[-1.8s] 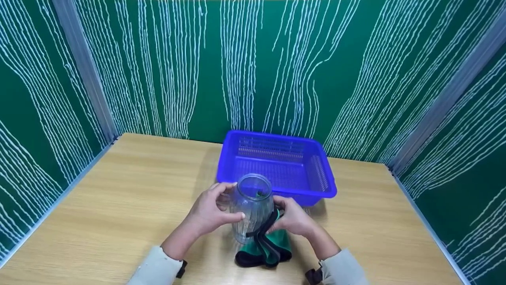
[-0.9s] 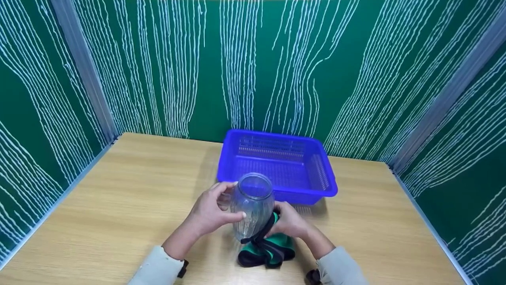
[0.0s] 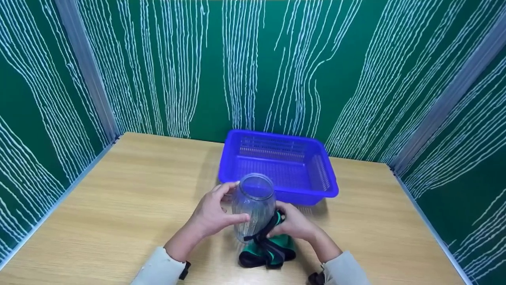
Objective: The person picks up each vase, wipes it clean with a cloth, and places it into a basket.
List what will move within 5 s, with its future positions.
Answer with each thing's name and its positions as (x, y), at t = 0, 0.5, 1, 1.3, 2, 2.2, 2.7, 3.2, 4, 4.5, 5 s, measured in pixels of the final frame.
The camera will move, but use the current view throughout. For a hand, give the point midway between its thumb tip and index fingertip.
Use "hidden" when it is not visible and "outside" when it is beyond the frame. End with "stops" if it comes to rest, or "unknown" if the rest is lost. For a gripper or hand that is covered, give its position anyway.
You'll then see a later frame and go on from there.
green and black cloth: (269, 244) (268, 237) (269, 231) (270, 226) (272, 222) (272, 223) (270, 230) (270, 237) (269, 244) stops
right hand: (273, 220) (278, 209) (279, 200) (278, 195) (275, 194) (275, 196) (276, 202) (276, 213) (274, 226) stops

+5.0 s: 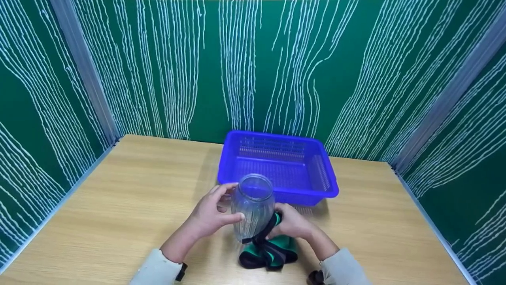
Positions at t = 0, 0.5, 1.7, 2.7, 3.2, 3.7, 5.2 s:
green and black cloth: (270, 245) (269, 241) (269, 228) (270, 225) (270, 230) (269, 235) (268, 246)
right hand: (274, 226) (275, 214) (276, 196) (275, 199) (276, 205) (276, 210) (274, 227)

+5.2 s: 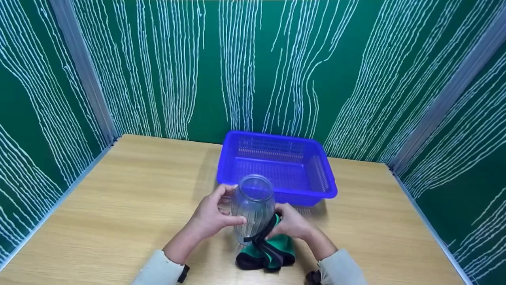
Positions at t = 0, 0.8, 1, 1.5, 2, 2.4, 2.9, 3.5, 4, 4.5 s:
green and black cloth: (267, 246) (268, 248) (267, 246) (268, 237) (269, 227) (269, 225) (269, 228) (268, 237) (267, 242) (268, 245)
right hand: (273, 227) (273, 228) (273, 224) (277, 207) (276, 195) (274, 194) (275, 201) (274, 211) (272, 221) (272, 226)

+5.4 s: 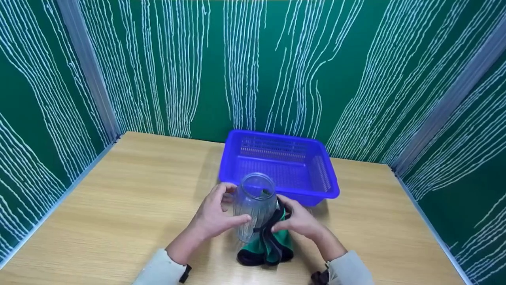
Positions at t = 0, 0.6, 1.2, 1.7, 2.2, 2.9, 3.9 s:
green and black cloth: (270, 237) (270, 230) (270, 223) (271, 223) (269, 230) (268, 239) (268, 245)
right hand: (278, 210) (279, 199) (276, 191) (276, 195) (276, 203) (273, 218) (271, 228)

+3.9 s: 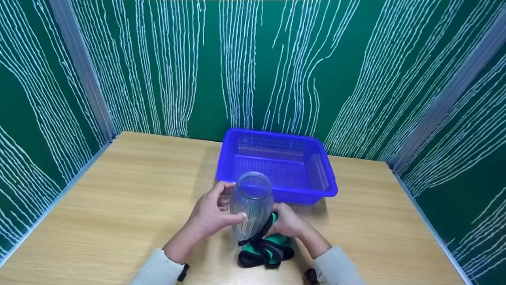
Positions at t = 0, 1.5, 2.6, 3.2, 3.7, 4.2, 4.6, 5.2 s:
green and black cloth: (267, 245) (267, 229) (269, 221) (269, 223) (268, 230) (267, 237) (267, 242) (267, 244)
right hand: (270, 228) (277, 198) (273, 192) (273, 198) (274, 206) (273, 216) (271, 224) (272, 229)

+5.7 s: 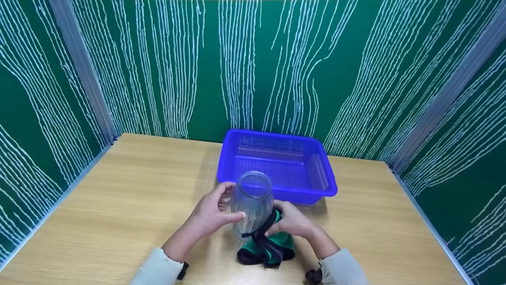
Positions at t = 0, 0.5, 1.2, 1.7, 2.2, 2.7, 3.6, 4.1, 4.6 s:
green and black cloth: (268, 241) (268, 229) (273, 220) (272, 220) (271, 221) (271, 227) (270, 241) (270, 243) (271, 236)
right hand: (272, 219) (278, 201) (277, 189) (275, 190) (276, 197) (276, 201) (273, 223) (273, 227) (277, 211)

